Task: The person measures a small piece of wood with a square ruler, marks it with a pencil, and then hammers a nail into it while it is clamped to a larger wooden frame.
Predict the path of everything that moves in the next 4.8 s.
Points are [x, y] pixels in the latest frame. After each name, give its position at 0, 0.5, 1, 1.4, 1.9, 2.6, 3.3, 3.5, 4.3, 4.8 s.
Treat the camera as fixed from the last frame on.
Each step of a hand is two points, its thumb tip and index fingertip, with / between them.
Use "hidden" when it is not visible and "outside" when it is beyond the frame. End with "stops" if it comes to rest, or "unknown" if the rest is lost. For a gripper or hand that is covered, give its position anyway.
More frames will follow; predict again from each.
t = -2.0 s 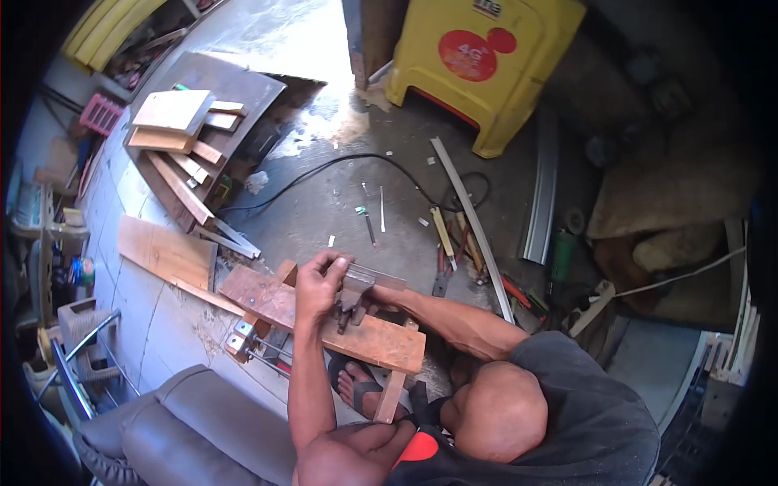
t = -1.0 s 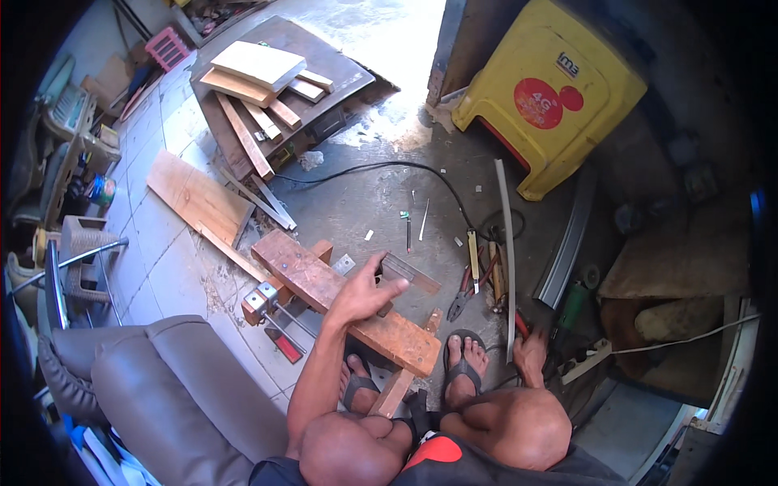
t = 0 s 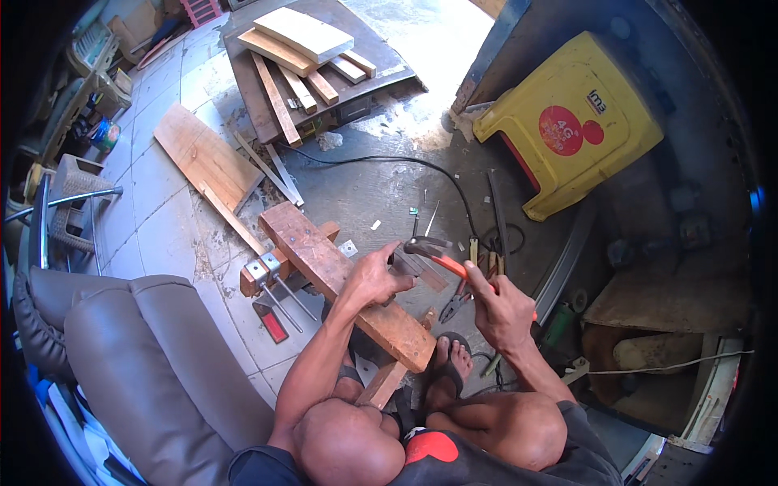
claw hammer with orange handle: [452, 265] [448, 264] [451, 256] [460, 265] [469, 268] [482, 277] [463, 261] [461, 269] [456, 253] [463, 261]
right hand: [480, 291]/[473, 264] [479, 290]/[462, 263] [478, 286]/[467, 256] [490, 297]/[478, 271] [493, 300]/[488, 275] [500, 307]/[496, 283] [488, 297]/[483, 269] [491, 298]/[481, 270] [481, 288]/[477, 259] [486, 298]/[483, 269]

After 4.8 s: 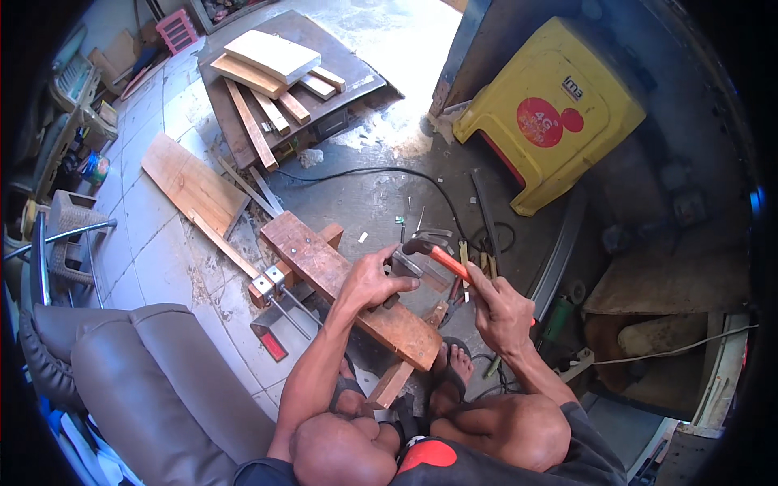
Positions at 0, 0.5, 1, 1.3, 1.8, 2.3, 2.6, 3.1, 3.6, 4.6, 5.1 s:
claw hammer with orange handle: [446, 260] [459, 262] [473, 243] [478, 237] [481, 233] [490, 248] [482, 256] [485, 250] [478, 243] [485, 250] [467, 255]
right hand: [478, 294]/[471, 266] [484, 295]/[479, 269] [486, 288]/[483, 260] [484, 284]/[481, 255] [479, 281]/[478, 250] [488, 294]/[489, 263] [486, 297]/[481, 266] [484, 292]/[482, 263] [476, 288]/[472, 257] [484, 288]/[483, 259] [477, 294]/[476, 267]

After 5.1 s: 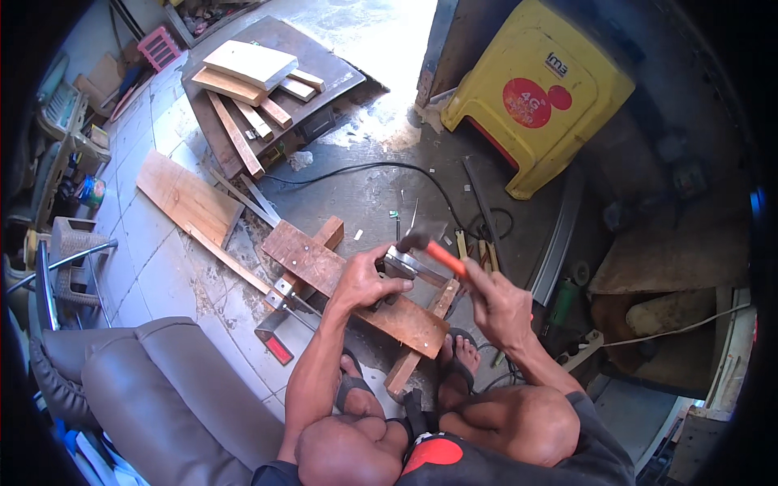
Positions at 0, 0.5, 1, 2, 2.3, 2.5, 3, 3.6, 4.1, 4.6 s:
claw hammer with orange handle: [444, 256] [488, 263] [476, 299] stops
wooden frame jig with metal rods: [348, 286] [351, 288] [357, 268] [369, 246] [370, 246] [370, 246] [375, 243] [370, 245] stops
small wood piece with metal strip: [411, 266] [399, 273] [408, 269] [417, 252] [421, 252] [423, 253] [426, 251] [422, 251] stops
left hand: [409, 287]/[406, 252] [400, 294]/[384, 249] [401, 286]/[398, 248] [441, 292]/[404, 228] [443, 294]/[408, 228] [441, 294]/[408, 226] [441, 295]/[409, 228] [443, 291]/[407, 224] stops
right hand: [475, 286]/[473, 259] [490, 272]/[496, 259] [409, 240]/[420, 264] [409, 218]/[410, 226] [445, 255]/[442, 251] [440, 274]/[441, 263] [424, 230]/[410, 218] [442, 258]/[443, 243] [441, 240]/[438, 233] [418, 219]/[412, 208]

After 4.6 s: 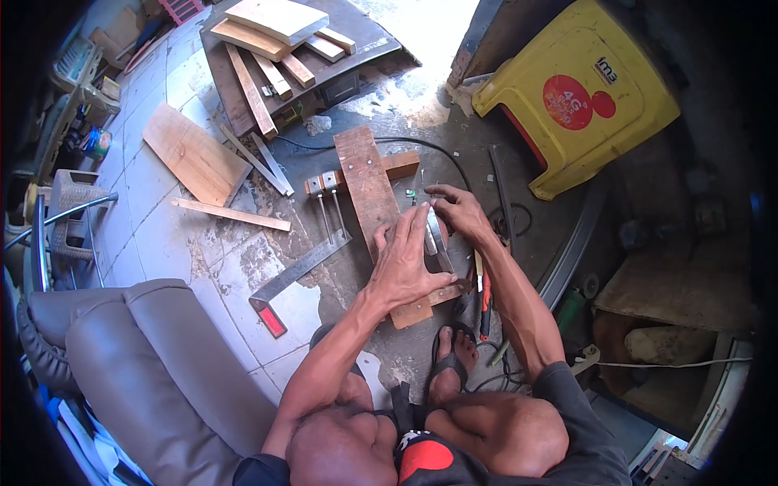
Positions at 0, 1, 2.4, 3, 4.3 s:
right hand: [435, 203]/[429, 190] [447, 197]/[435, 195] [447, 202]/[445, 195] [447, 227]/[442, 244] [498, 266]/[499, 266]

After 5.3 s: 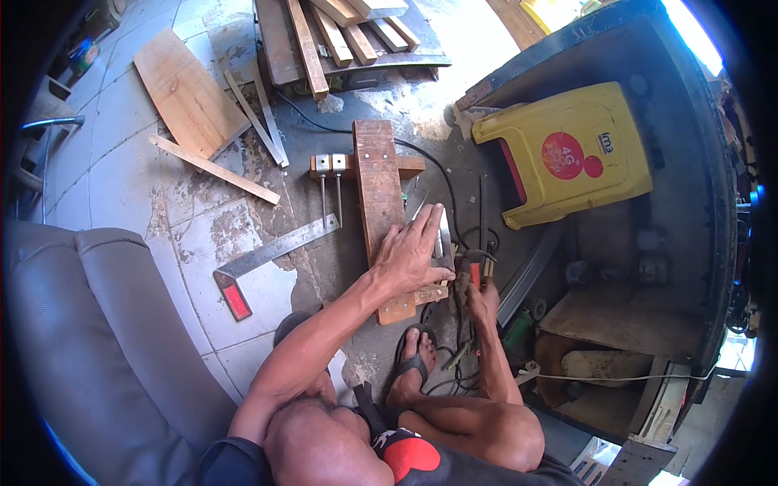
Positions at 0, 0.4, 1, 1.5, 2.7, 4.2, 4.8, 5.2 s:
claw hammer with orange handle: [475, 275] [480, 282] [486, 276] [487, 269] [465, 319] stops
right hand: [470, 282]/[476, 279] [479, 297]/[492, 272] [480, 292]/[492, 265] [489, 286]/[487, 255] [452, 253]/[452, 236] [453, 266]/[446, 254] [448, 278]/[438, 269] [435, 268]/[433, 269]

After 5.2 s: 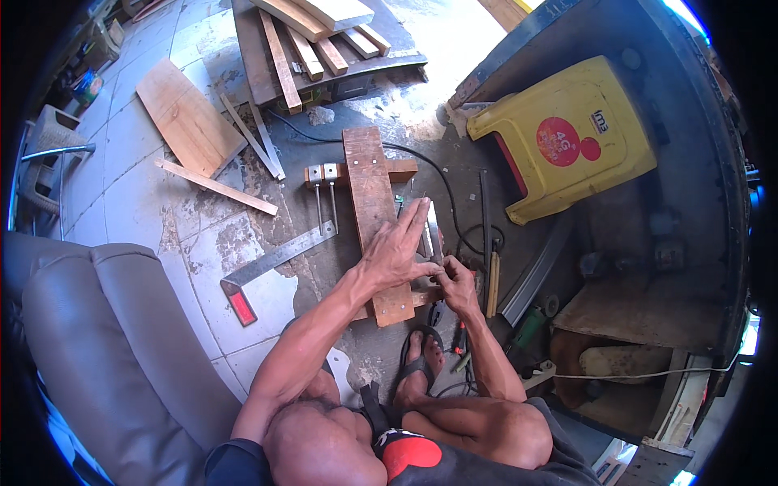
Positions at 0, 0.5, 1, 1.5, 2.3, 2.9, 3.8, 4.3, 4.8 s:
claw hammer with orange handle: [462, 326] [462, 326] [462, 326] [462, 326] [465, 321] [466, 318] [471, 247] [482, 239] [481, 239]
small wood piece with metal strip: [434, 234] [433, 235] [432, 235] [433, 242] [414, 235] [428, 232] [430, 233] stops
left hand: [437, 274]/[421, 200] [435, 271]/[422, 200] [434, 271]/[420, 199] [436, 282]/[421, 205] [426, 276]/[409, 203] [428, 275]/[417, 204] [408, 256]/[414, 218] stops
right hand: [436, 268]/[434, 270] [453, 268]/[446, 260] [457, 231]/[453, 223] [416, 217]/[408, 222] [430, 238]/[412, 226] [457, 270]/[477, 259] [470, 270]/[474, 240] [477, 263]/[483, 233] [472, 260]/[478, 233]

